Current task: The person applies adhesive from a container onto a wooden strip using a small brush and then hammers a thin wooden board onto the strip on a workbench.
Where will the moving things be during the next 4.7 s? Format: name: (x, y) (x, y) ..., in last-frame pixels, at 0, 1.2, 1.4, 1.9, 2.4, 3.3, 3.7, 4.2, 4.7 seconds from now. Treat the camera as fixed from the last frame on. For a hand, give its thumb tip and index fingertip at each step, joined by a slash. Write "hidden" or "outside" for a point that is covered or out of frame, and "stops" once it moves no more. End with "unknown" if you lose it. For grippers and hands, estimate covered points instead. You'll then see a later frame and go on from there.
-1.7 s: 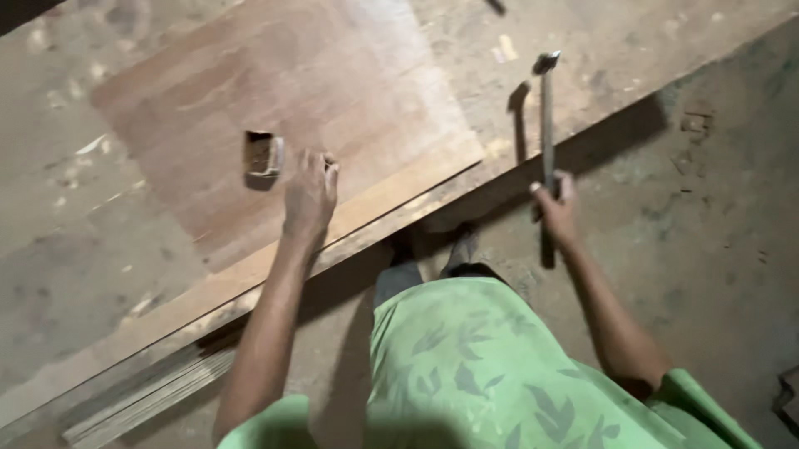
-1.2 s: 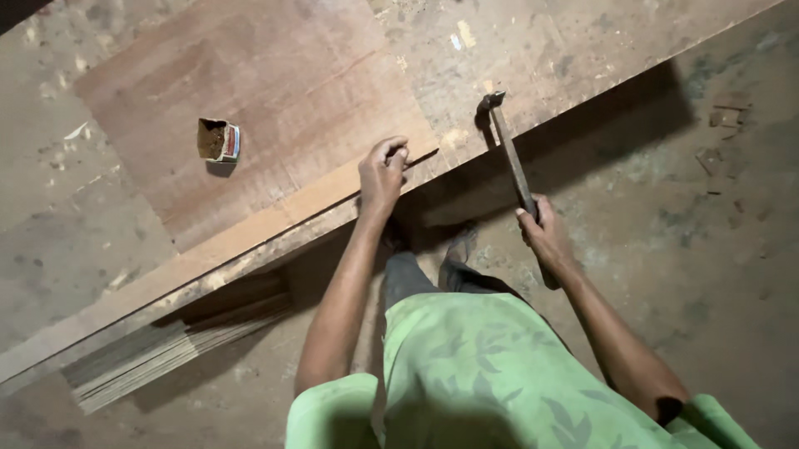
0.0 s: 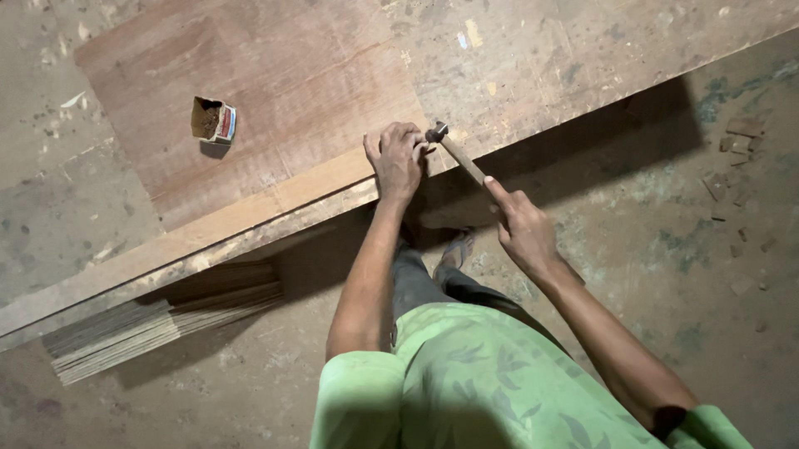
hammer with wooden handle: (468, 165) (472, 165) (469, 165) (472, 166) (473, 166) (465, 170) (470, 172) (470, 155) (530, 128)
small open cardboard box of nails: (213, 121) (213, 121) (213, 121) (213, 121) (213, 121) (213, 121) (213, 121) (213, 121) (241, 141)
left hand: (423, 146)/(422, 140) (422, 171)/(420, 145) (421, 171)/(419, 147) (422, 170)/(417, 145) (420, 166)/(416, 144) (424, 164)/(419, 146) (426, 162)/(418, 143) (425, 160)/(417, 132) (249, 141)/(245, 128)
right hand: (498, 211)/(487, 174) (479, 198)/(482, 169) (478, 198)/(481, 168) (474, 198)/(484, 166) (499, 213)/(495, 177) (500, 213)/(486, 179) (503, 212)/(489, 177) (505, 219)/(493, 179) (536, 179)/(547, 145)

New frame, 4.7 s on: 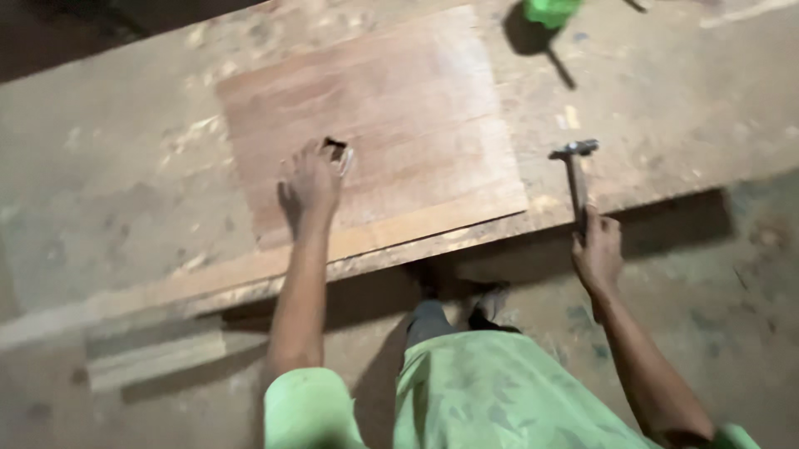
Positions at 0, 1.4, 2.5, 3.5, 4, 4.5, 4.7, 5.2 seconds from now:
hammer with wooden handle: (578, 193) (509, 243) (367, 249) (372, 252) (348, 251) (359, 263) (356, 254) (335, 261)
small open cardboard box of nails: (336, 156) (307, 160) stops
left hand: (332, 159)/(331, 147) (288, 237)/(287, 230) (321, 237)/(319, 233) (318, 247)/(307, 220) (316, 250)/(309, 222) (320, 248)/(310, 222) (317, 246)/(312, 219) (304, 255)/(284, 214)
right hand: (579, 238)/(592, 210) (506, 277)/(510, 271) (402, 286)/(387, 257) (402, 290)/(393, 261) (386, 283)/(372, 256) (381, 286)/(372, 270) (394, 285)/(377, 258) (376, 284)/(357, 263)

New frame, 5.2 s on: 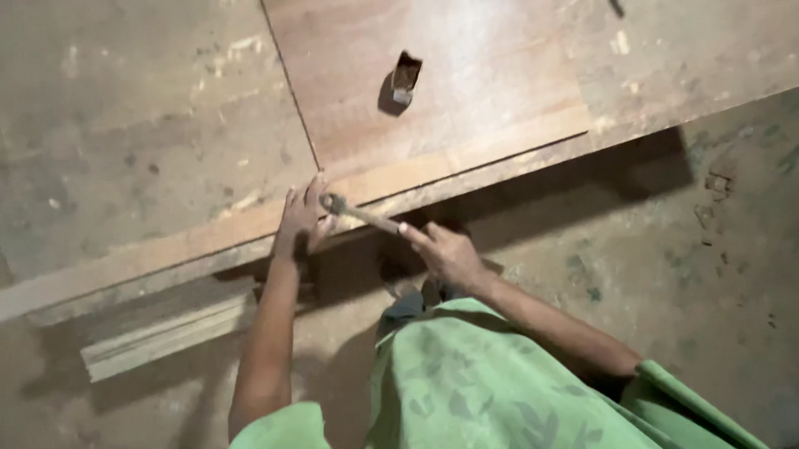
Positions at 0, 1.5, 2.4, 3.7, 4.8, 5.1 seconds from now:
hammer with wooden handle: (376, 221) (612, 189) (601, 188) (464, 196) (383, 201) (383, 194)
left hand: (332, 215)/(318, 170) (356, 131)/(353, 122) (378, 123)/(372, 106) (341, 188)/(339, 184) (338, 193)/(338, 182) (329, 192)/(316, 174)
right hand: (415, 247)/(400, 224) (602, 214)/(627, 191) (585, 208)/(608, 189) (481, 241)/(488, 207) (420, 231)/(403, 204) (419, 226)/(405, 200)

